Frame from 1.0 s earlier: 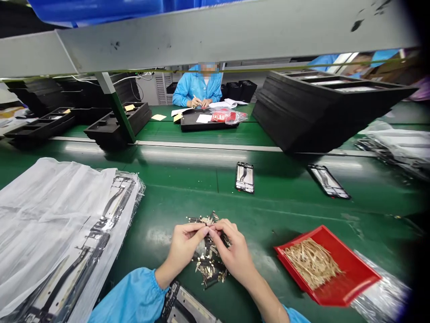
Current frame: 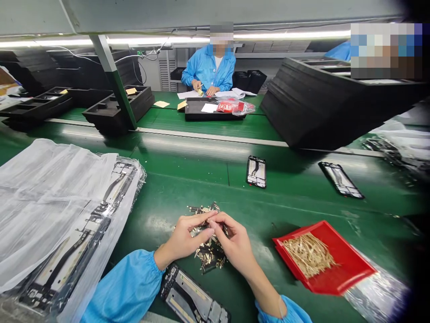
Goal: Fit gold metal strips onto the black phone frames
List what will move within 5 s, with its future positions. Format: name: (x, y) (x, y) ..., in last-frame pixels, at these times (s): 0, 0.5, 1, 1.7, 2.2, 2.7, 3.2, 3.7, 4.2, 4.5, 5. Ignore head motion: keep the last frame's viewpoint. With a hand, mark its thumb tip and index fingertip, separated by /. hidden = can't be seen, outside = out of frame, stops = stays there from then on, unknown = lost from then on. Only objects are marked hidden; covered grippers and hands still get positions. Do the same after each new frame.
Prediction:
black phone frame: (193, 299) (193, 299) (193, 299) (193, 299) (193, 299) (194, 313) (194, 316) (193, 315) outside outside outside
small gold metal strip: (209, 223) (216, 243) (224, 267) (227, 274) (230, 281) (208, 298) (208, 299) hidden hidden hidden hidden
left hand: (211, 228)/(216, 214) (222, 241)/(219, 244) (222, 272)/(221, 286) (228, 282)/(232, 269) (225, 284)/(225, 256) outside/(198, 286) outside/(197, 286) outside/(201, 293) outside/(208, 307) outside/(213, 294) outside/(211, 294)
right hand: (209, 221)/(207, 225) (353, 280)/(351, 273) (231, 276)/(223, 263) (304, 277)/(302, 262) (235, 285)/(231, 284) (215, 304)/(215, 315) (217, 306)/(213, 310) (218, 310)/(219, 293) (229, 317)/(225, 314) (233, 310)/(228, 315) (231, 311)/(227, 316)

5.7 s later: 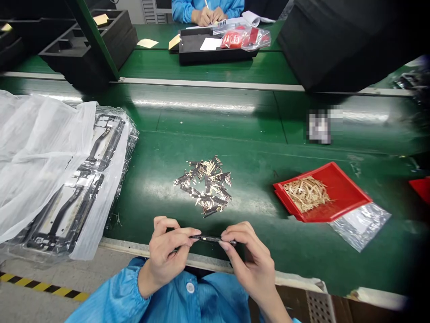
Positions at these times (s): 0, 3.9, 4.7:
black phone frame: (207, 239) (258, 106) (258, 106)
black phone frame: hidden (96, 139) (181, 221)
left hand: (189, 232)/(190, 245) (115, 149)/(90, 134) (166, 208)/(176, 201)
right hand: (225, 239)/(224, 242) (221, 140)/(219, 137) (217, 151)/(214, 148)

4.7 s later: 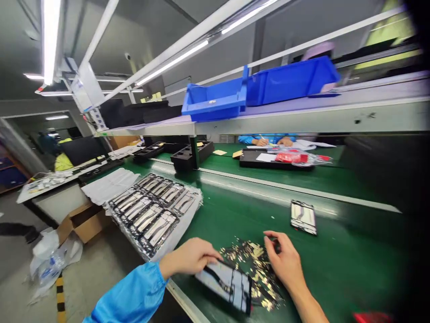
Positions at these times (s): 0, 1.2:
left hand: (215, 260)/(223, 261) (242, 235)/(248, 238)
right hand: (266, 238)/(265, 235) (256, 263)/(255, 267)

